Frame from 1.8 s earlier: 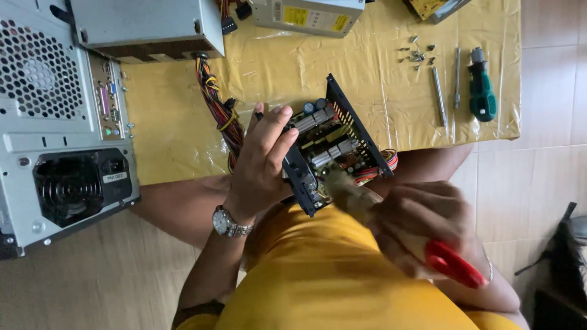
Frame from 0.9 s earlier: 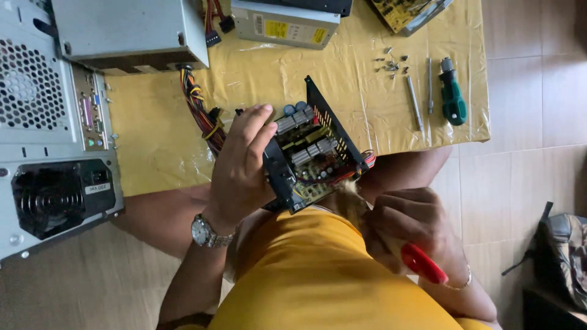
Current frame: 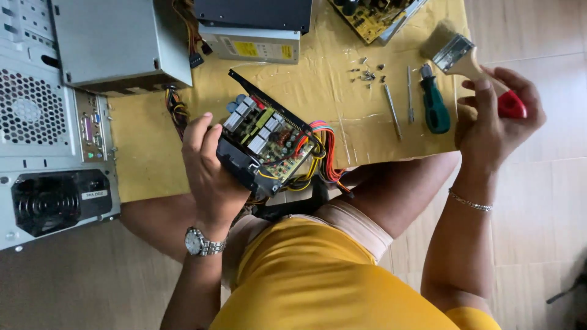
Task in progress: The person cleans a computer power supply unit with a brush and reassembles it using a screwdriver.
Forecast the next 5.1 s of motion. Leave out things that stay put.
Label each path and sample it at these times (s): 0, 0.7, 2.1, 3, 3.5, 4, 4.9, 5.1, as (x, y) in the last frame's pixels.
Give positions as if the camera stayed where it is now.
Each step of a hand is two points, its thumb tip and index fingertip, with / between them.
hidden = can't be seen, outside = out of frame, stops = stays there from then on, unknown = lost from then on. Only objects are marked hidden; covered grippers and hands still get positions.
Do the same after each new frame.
paintbrush with red-tipped wooden handle: (471, 69) (443, 64) (421, 73) stops
open black power supply unit: (263, 138) (261, 132) (264, 128) (253, 130) stops
green and black screwdriver handle: (434, 104) (434, 104) (420, 90) (485, 125) (399, 143) (359, 207) (288, 214) (286, 217)
thick metal screwdriver bit: (393, 112) (393, 112) (393, 112) (393, 112) (393, 112) (306, 197) (219, 221) (229, 223)
left hand: (258, 152)/(221, 126) (256, 148)/(219, 105) (220, 156)/(196, 106) (199, 147)/(187, 121) (224, 208)/(215, 202) (257, 243)/(248, 203) (227, 224)/(230, 214) (238, 226)/(238, 215)
right hand: (478, 81)/(491, 76) (449, 85)/(460, 89) (430, 95)/(437, 93) (514, 120)/(493, 112) (392, 138)/(400, 150) (341, 215)/(339, 200) (292, 218)/(279, 205) (286, 223)/(279, 205)

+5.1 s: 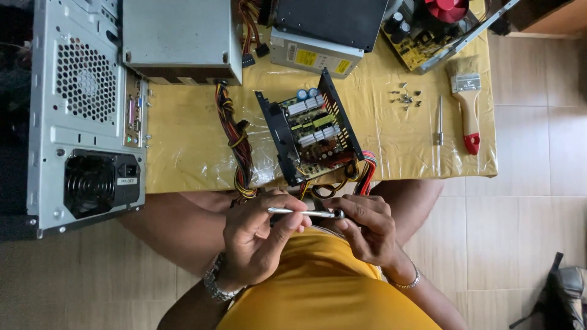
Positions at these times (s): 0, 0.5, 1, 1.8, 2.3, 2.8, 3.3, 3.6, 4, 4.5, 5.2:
open black power supply unit: (310, 129) (310, 129) (310, 129) (332, 130) (337, 130) (338, 130) (338, 129) (333, 129) (332, 123) stops
green and black screwdriver handle: (342, 215) (341, 215) (358, 221) (469, 191) (416, 174) (405, 169) (357, 183) (358, 172) (354, 172) (341, 174) (342, 170)
thick metal screwdriver bit: (301, 212) (307, 213) (305, 213) (364, 180) (336, 170) (332, 166) (310, 166) (307, 163) hidden hidden hidden
left hand: (299, 217)/(302, 206) (306, 219)/(307, 206) (308, 218)/(306, 207) (335, 177)/(320, 132) (336, 176)/(324, 133) (336, 176)/(326, 135) (325, 176)/(326, 136) (335, 175)/(321, 133) (325, 189)/(325, 152) (338, 190)/(347, 161) (340, 185)/(334, 166)
right hand: (335, 221)/(327, 203) (331, 221)/(325, 203) (343, 236)/(342, 197) (462, 193)/(501, 178) (395, 179)/(440, 155) (384, 177)/(421, 148) (345, 192)/(361, 159) (354, 175)/(360, 146) (351, 189)/(364, 164) (348, 190)/(343, 165) (344, 185)/(347, 159)

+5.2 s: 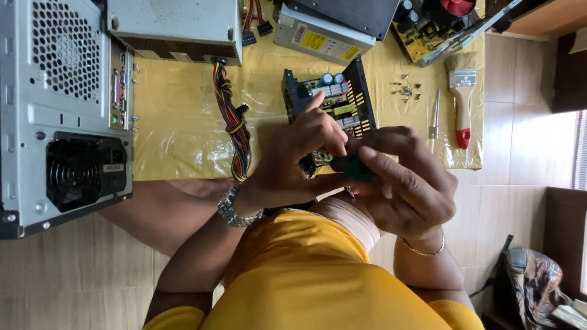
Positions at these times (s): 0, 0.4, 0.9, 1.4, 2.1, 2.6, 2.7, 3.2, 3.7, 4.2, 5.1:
green and black screwdriver handle: (351, 165) (356, 164) (356, 163) (352, 164) (358, 171) (350, 181) (345, 183) (311, 166) (289, 144) (404, 63) (433, 151)
thick metal screwdriver bit: hidden hidden hidden hidden hidden hidden hidden (340, 164) (350, 171) hidden hidden
left hand: (345, 180)/(342, 160) (347, 179)/(348, 152) (349, 187)/(363, 148) (349, 185)/(353, 158) (339, 181)/(364, 158) (342, 185)/(344, 167) (343, 185)/(337, 168) (353, 179)/(335, 163) (354, 172)/(336, 154) (430, 124)/(411, 98) (404, 157)/(424, 143)
right hand: (353, 181)/(361, 154) (348, 197)/(362, 153) (349, 196)/(363, 152) (354, 176)/(357, 162) (361, 197)/(355, 174) (384, 179)/(394, 149) (372, 177)/(374, 159) (337, 185)/(338, 171) (350, 184)/(353, 186) (421, 103)/(421, 100) (421, 110)/(423, 103)

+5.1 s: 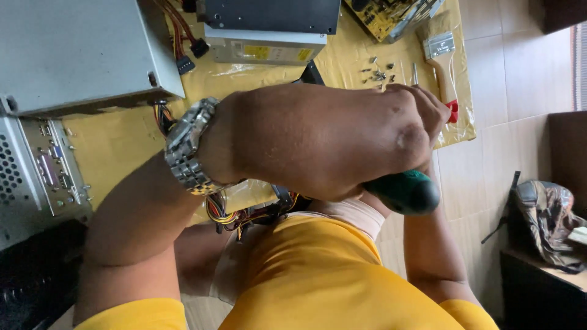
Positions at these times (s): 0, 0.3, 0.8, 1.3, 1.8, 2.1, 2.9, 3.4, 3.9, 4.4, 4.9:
open black power supply unit: (310, 77) (310, 77) (310, 77) (285, 112) (283, 113) (281, 113) (275, 110) (271, 170) stops
green and black screwdriver handle: (402, 190) (401, 195) (440, 203) (404, 195) (399, 199) (394, 201) (402, 191) (390, 186) (391, 185) (400, 179) (406, 178)
left hand: (371, 200)/(390, 182) (356, 188)/(377, 190) (408, 178)/(428, 162) (370, 147)/(370, 145) (366, 146)/(369, 143) (363, 147)/(366, 145) (362, 152)/(359, 146) (346, 176)/(383, 166) (346, 183)/(365, 175) (359, 198)/(377, 179) (368, 198)/(376, 169)
right hand: (389, 98)/(390, 91) (422, 128)/(424, 117) (402, 195)/(456, 179) (383, 197)/(437, 199) (376, 199)/(430, 206) (373, 198)/(424, 208) (385, 182)/(435, 202) (380, 211)/(406, 173) (393, 208)/(409, 171) (391, 202)/(422, 171) (391, 197)/(421, 167)

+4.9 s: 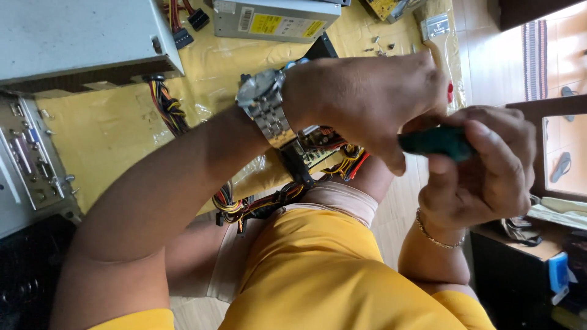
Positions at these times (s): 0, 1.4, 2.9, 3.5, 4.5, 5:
green and black screwdriver handle: (438, 143) (440, 143) (444, 151) (442, 151) (448, 169) (470, 166)
left hand: (392, 170)/(401, 139) (390, 166)/(394, 152) (384, 153)/(389, 153) (389, 153)/(398, 151) (396, 172)/(405, 162) (410, 173)/(413, 156)
right hand: (430, 161)/(462, 128) (450, 167)/(470, 146) (462, 173)/(488, 143) (468, 178)/(482, 146) (468, 200)/(480, 163) (511, 221)/(548, 151)

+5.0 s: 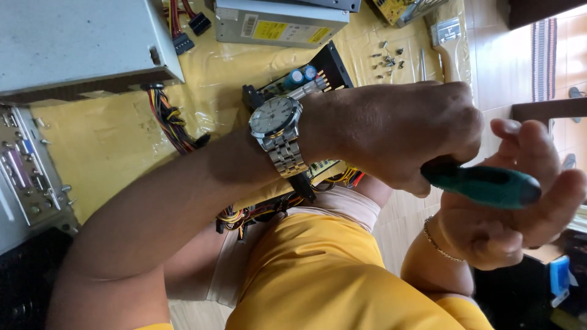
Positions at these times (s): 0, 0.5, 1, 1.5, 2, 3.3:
green and black screwdriver handle: (482, 184) (465, 181) (469, 190) (531, 208) (551, 169) (491, 50)
left hand: (418, 186)/(422, 170) (405, 182)/(430, 158) (406, 184)/(430, 164) (443, 211)/(445, 196) (472, 194)/(452, 170) (431, 85)/(435, 57)
right hand: (522, 242)/(569, 179) (445, 201)/(522, 177) (448, 210)/(528, 190) (459, 207)/(460, 156) (388, 180)/(398, 184) (362, 158)/(372, 120)

